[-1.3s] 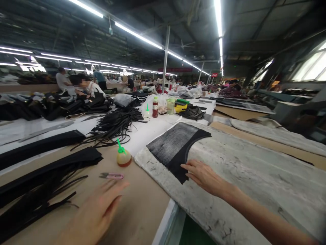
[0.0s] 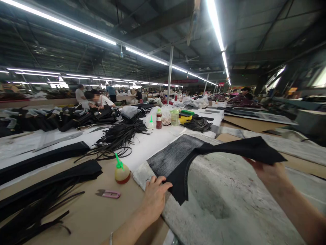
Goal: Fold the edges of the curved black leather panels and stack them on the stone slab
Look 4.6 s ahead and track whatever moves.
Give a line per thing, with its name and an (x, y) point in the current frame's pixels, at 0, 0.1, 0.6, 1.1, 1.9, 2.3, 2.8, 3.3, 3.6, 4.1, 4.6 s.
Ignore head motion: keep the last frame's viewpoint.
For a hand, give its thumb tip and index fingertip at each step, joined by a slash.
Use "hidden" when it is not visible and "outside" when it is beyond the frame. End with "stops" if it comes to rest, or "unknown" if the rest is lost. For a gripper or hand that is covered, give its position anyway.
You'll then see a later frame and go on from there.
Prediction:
curved black leather panel: (237, 147) (262, 143) (196, 182) outside hidden outside outside outside outside outside hidden
left hand: (161, 192)/(174, 187) (162, 191)/(174, 187) (172, 193)/(173, 187) unknown
right hand: (261, 145)/(251, 144) (285, 141)/(268, 139) unknown

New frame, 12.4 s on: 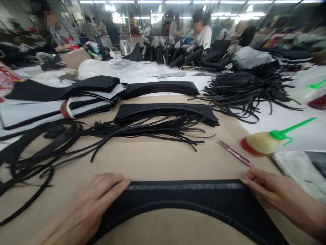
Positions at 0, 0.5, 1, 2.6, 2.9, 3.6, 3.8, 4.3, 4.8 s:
curved black leather panel: (176, 195) (172, 195) (178, 195) (140, 204) (138, 201) (130, 207) (126, 209) (123, 210) (122, 212)
thin black strip: (176, 182) (172, 182) (175, 182) (141, 188) (138, 186) hidden hidden hidden hidden
right hand: (242, 180)/(249, 191) (242, 179)/(248, 190) (246, 178)/(245, 180) unknown

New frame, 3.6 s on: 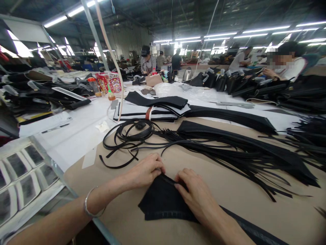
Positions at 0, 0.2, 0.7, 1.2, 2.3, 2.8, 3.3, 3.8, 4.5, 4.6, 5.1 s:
curved black leather panel: (196, 212) (192, 211) (191, 210) (189, 211) (217, 219) (222, 222) (230, 224) (232, 227) (236, 228) (238, 231) (237, 228)
left hand: (159, 172)/(165, 175) (159, 171)/(165, 176) (159, 171)/(163, 178) (159, 179)/(163, 180) (167, 188)/(177, 187) (170, 191)/(181, 189) (181, 193)/(193, 196) (189, 203)/(204, 199) (195, 206)/(214, 204) (201, 212)/(220, 206) (204, 216)/(227, 212)
right hand: (178, 184)/(176, 185) (179, 184)/(175, 185) (184, 189)/(173, 186) (186, 194)/(175, 188) (195, 199)/(189, 198) (207, 206)/(195, 201) (207, 208)/(198, 201) (222, 214)/(219, 215) (230, 223)/(221, 215) (229, 223)/(223, 217) (259, 237)/(257, 241)

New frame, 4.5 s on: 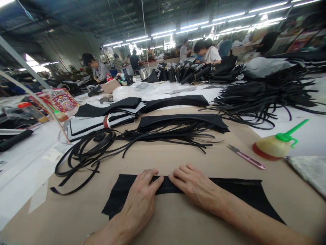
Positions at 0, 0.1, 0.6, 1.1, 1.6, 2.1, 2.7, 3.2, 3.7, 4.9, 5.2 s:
curved black leather panel: (181, 186) (182, 187) (182, 185) (182, 186) (181, 186) (181, 185) (182, 187) (182, 187) (181, 187) (188, 186) (188, 185)
left hand: (151, 186)/(166, 176) (156, 188)/(170, 176) (160, 190)/(176, 178) (162, 188)/(179, 179) (177, 188)/(190, 177) (177, 189)/(195, 179) (194, 189)/(208, 177) (193, 191)/(210, 181) (198, 187)/(214, 181) (220, 192)/(231, 182) (223, 193)/(233, 183)
right hand: (178, 184)/(171, 182) (177, 184)/(173, 183) (193, 183)/(194, 186) (196, 184)/(190, 184) (203, 182)/(200, 184) (210, 186)/(207, 186) (213, 186)/(209, 185) (233, 185)/(223, 184) (240, 187)/(228, 185) (281, 193)/(253, 180) (281, 201)/(248, 184)

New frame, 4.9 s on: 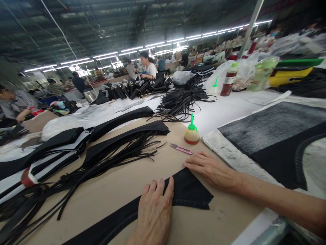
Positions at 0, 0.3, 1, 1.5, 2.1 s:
curved black leather panel: (137, 207) (136, 206) (136, 207) (133, 209) (130, 211)
left hand: (166, 192)/(172, 178) (168, 192)/(173, 178) (172, 193)/(173, 178) (173, 194)/(172, 178) (165, 199)/(164, 184)
right hand: (197, 169)/(183, 168) (199, 175)/(180, 174) (201, 167)/(180, 162) (198, 169)/(183, 168) (191, 188)/(167, 182)

